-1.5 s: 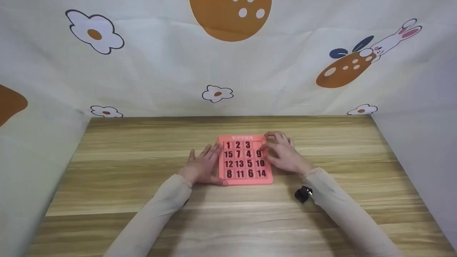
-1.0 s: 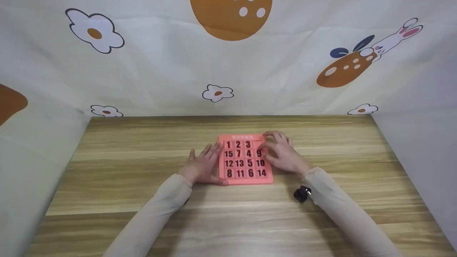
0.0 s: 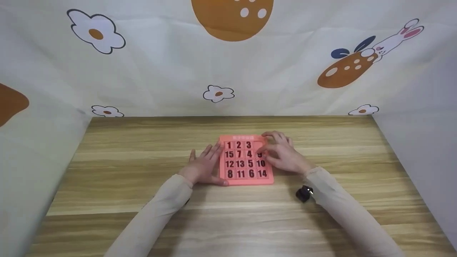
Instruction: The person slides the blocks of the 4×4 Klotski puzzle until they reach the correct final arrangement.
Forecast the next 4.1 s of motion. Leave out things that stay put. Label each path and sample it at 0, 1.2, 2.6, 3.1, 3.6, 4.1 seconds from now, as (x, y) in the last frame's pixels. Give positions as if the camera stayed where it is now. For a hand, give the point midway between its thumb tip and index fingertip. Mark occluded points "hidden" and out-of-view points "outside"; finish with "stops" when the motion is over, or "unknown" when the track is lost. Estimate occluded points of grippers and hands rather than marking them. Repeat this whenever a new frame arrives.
pink number 9 tile: (260, 153) (252, 145) stops
right hand: (259, 158) (255, 160) (251, 153) (245, 153) (239, 155) (246, 152)

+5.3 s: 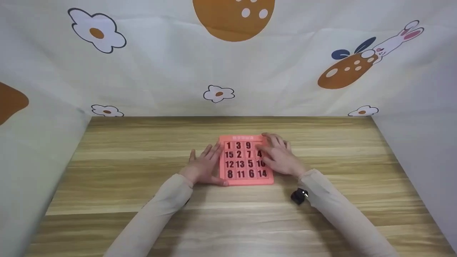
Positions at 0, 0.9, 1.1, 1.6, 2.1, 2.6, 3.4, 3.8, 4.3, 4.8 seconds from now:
pink number 3 tile: (239, 146) (239, 146) (239, 146) (239, 146) (239, 146) (239, 146) (243, 145) (248, 145) stops
pink number 7 tile: (249, 154) (249, 154) (249, 154) (249, 154) (250, 153) hidden hidden hidden hidden (260, 154)
pink number 9 tile: (248, 146) (248, 146) (248, 146) (248, 146) (248, 146) (249, 146) (248, 157) stops
right hand: (256, 154) (251, 160) (251, 161) (257, 154) (252, 159) (251, 153) (242, 152) (241, 160) (241, 151) (257, 147)

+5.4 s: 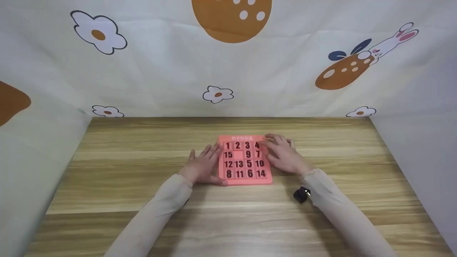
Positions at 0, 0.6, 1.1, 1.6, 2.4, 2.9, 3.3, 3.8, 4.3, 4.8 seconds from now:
pink number 5 tile: (249, 163) (249, 163) (249, 163) (248, 154) (248, 154) (248, 154) (248, 154) (248, 154) (238, 154) (238, 154)
pink number 6 tile: (250, 173) (250, 173) (250, 173) (250, 173) (250, 173) (250, 173) (250, 173) (250, 173) (250, 173) (247, 154)
pink number 11 tile: (239, 173) (239, 173) (239, 173) (239, 173) (240, 174) (251, 173) stops
pink number 13 tile: (239, 164) (239, 164) (239, 164) (239, 164) (239, 164) (239, 163) (240, 173) stops
right hand: (259, 150) (254, 158) (246, 164) (253, 163) (249, 175) (246, 171) (241, 171) (245, 166) (242, 163) (249, 163)

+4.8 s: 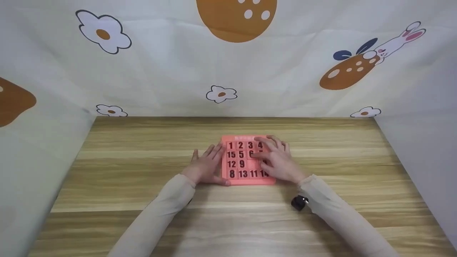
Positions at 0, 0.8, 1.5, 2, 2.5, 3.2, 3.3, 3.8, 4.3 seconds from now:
pink number 5 tile: (241, 154) (241, 154) (241, 154) (238, 154) (231, 154) stops
pink number 6 tile: (251, 154) hidden hidden (252, 154) (251, 154) (241, 154) stops
pink number 12 tile: (231, 164) (232, 164) (238, 164) (242, 164) stops
pink number 15 tile: (231, 155) (231, 155) (231, 163) stops
right hand: (252, 163) (233, 173) (231, 171) (236, 164) (248, 158) (254, 156) (259, 154) (257, 169) (263, 162)

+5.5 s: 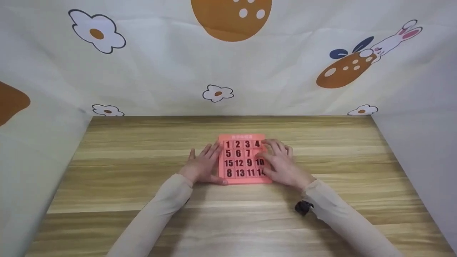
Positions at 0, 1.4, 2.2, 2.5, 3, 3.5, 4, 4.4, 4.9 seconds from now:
pink number 10 tile: (260, 162) (258, 153) stops
pink number 11 tile: (251, 172) (261, 173) hidden hidden hidden hidden (261, 173) stops
pink number 12 tile: (239, 163) (239, 163) (240, 165) (240, 173) (240, 173) (240, 173) (229, 173) stops
pink number 15 tile: (228, 163) (228, 163) (228, 163) (228, 164) (240, 168) stops
right hand: (256, 165) (260, 175) (239, 173) (235, 174) (234, 178) (241, 178) (249, 177) (243, 179) (244, 174)

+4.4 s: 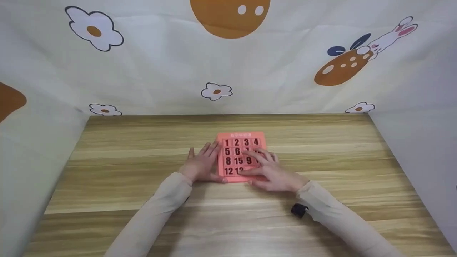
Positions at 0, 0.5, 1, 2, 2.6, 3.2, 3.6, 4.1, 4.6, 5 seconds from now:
pink number 8 tile: (228, 161) (228, 161) (228, 161) (228, 161) (228, 161) (228, 161) (228, 161) (228, 161) (228, 161) (245, 159)
pink number 9 tile: (248, 161) (248, 161) (248, 161) (248, 161) (248, 161) (250, 170) (240, 171) stops
pink number 12 tile: (228, 171) (228, 171) (228, 171) (228, 164) stops
pink number 15 tile: (239, 161) (239, 161) (239, 161) (239, 161) (239, 161) (239, 161) (239, 161) (251, 171) stops
right hand: (242, 177) (243, 172) (235, 167) (233, 173) (236, 173) (248, 174) (246, 174) (254, 176) (256, 168) (245, 169)

